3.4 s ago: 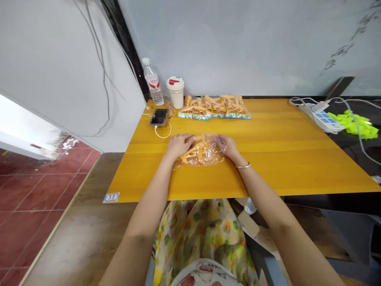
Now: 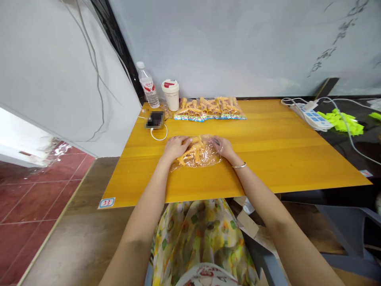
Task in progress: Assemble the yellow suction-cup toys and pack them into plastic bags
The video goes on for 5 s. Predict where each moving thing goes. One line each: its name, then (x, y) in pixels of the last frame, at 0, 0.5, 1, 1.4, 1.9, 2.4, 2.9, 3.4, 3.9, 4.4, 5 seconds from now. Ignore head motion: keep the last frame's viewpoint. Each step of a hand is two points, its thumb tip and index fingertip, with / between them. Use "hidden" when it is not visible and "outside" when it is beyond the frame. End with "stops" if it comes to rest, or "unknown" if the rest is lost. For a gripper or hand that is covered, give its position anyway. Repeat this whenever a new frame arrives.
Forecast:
clear plastic bag of yellow toys: (197, 152) (197, 151) (191, 150) (192, 156) (199, 126) (194, 148) (199, 150) (201, 152) (204, 150) stops
left hand: (191, 140)/(190, 139) (191, 139)/(190, 139) (184, 137)/(180, 141) (188, 135)/(183, 145) (197, 132)/(194, 119) (185, 168)/(192, 156) (185, 169)/(189, 168) (186, 162)/(182, 169) (189, 158)/(186, 162) (207, 173)/(210, 156) (203, 171)/(206, 155)
right hand: (210, 141)/(210, 142) (210, 141)/(210, 142) (211, 139)/(210, 141) (209, 138)/(213, 147) (216, 119)/(218, 120) (218, 164)/(210, 160) (214, 162)/(212, 166) (216, 159)/(216, 168) (216, 159)/(218, 167) (216, 159)/(217, 167) (224, 159)/(222, 149)

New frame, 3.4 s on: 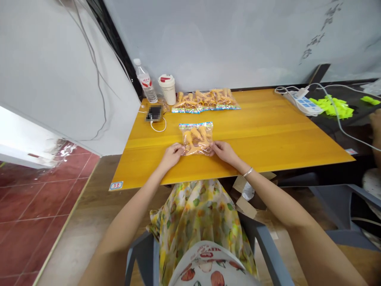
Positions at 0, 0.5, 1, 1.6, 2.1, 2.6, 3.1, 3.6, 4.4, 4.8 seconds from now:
left hand: (184, 148)/(181, 155) (187, 144)/(185, 149) (204, 157)/(205, 142) (200, 156)/(202, 141) (197, 154)/(198, 140) (197, 154)/(197, 140) (197, 153)/(197, 139) (191, 153)/(194, 139) (190, 152)/(191, 139) (191, 153)/(197, 144)
right hand: (211, 144)/(212, 152) (212, 145)/(214, 153) (211, 146)/(213, 152) (217, 142)/(215, 134) (214, 149)/(204, 137) (208, 150)/(205, 137) (209, 150)/(206, 137) (213, 150)/(205, 138) (214, 151)/(204, 140) (212, 151)/(204, 141)

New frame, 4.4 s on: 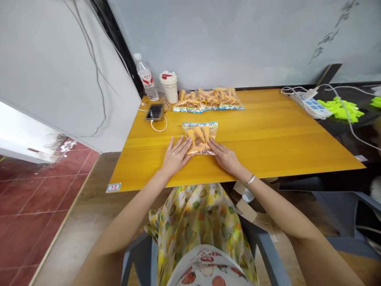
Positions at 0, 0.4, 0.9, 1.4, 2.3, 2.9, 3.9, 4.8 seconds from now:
clear plastic bag of yellow toys: (200, 137) (200, 137) (200, 138) (199, 138) (199, 141) (206, 162) (236, 144) (254, 132)
left hand: (191, 155)/(193, 141) (192, 156)/(200, 146) (191, 155)/(197, 145) (183, 154)/(189, 147) (182, 153)/(186, 152) (186, 145)/(186, 153) (174, 138)/(176, 140) (176, 140)/(178, 142)
right hand: (216, 153)/(207, 142) (215, 153)/(207, 143) (218, 153)/(207, 143) (217, 153)/(207, 144) (216, 149)/(208, 145) (207, 142)/(214, 150) (224, 138)/(220, 131) (240, 137)/(241, 128)

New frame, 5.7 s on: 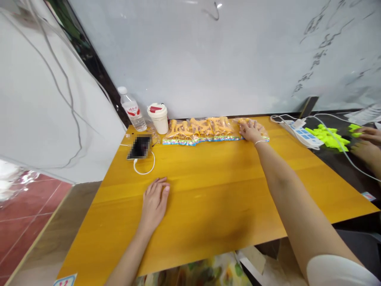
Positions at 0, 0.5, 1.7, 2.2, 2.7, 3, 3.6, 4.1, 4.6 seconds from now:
clear plastic bag with blue header: (222, 129) (222, 129) (223, 128) (225, 139) (177, 195) (164, 224) (178, 204) (175, 210) (178, 211)
clear plastic bag of yellow toys: (180, 132) (179, 132) (178, 141) stops
left hand: (167, 187)/(169, 187) (168, 187)/(170, 186) (168, 187)/(170, 186) (168, 187)/(170, 186) (175, 194)/(174, 185) (173, 203)/(169, 195) (150, 182)/(149, 174) (149, 195)/(149, 194) (151, 197)/(153, 201)
right hand: (240, 130)/(242, 123) (184, 149)/(178, 138) (224, 138)/(223, 126) (228, 150)/(228, 142) (175, 226)/(171, 211) (188, 204)/(185, 192) (209, 196)/(203, 187) (198, 228)/(189, 192) (189, 234)/(180, 198)

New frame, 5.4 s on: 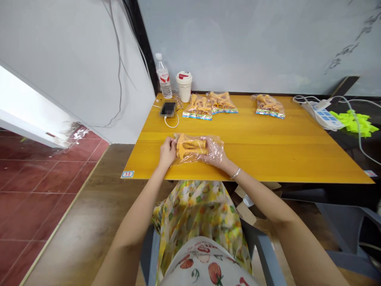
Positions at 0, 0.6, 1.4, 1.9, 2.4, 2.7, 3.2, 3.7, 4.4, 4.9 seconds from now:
clear plastic bag with blue header: (198, 149) (198, 148) (179, 135) (166, 126) (175, 122) (198, 103) (205, 101) stops
yellow toy hammer: hidden hidden (211, 147) (210, 154) (210, 157) stops
right hand: (196, 155)/(200, 140) (198, 154)/(201, 138) (217, 150)/(219, 133) (214, 156)/(220, 130) (216, 162)/(221, 136) (229, 158)/(238, 139) (235, 154)/(239, 140) (234, 153)/(237, 142) (220, 140)/(219, 134) (217, 125)/(219, 121)

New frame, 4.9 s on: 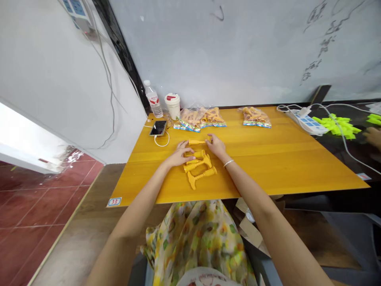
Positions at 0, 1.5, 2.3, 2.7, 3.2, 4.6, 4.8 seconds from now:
yellow toy hammer: (197, 154) (199, 146) stops
yellow toy hammer: (193, 161) (193, 161) (194, 161) (196, 160) (198, 153) stops
left hand: (194, 159)/(193, 155) (190, 147)/(189, 144) (192, 160)/(192, 155) (193, 161)/(191, 159) (194, 154)/(191, 152) (186, 143)/(185, 144) (186, 143)/(184, 143)
right hand: (206, 140)/(208, 135) (212, 146)/(204, 142) (210, 139)/(208, 137) (202, 158)/(204, 156) (208, 154)/(206, 153) (206, 178)/(205, 168) (204, 178)/(207, 168)

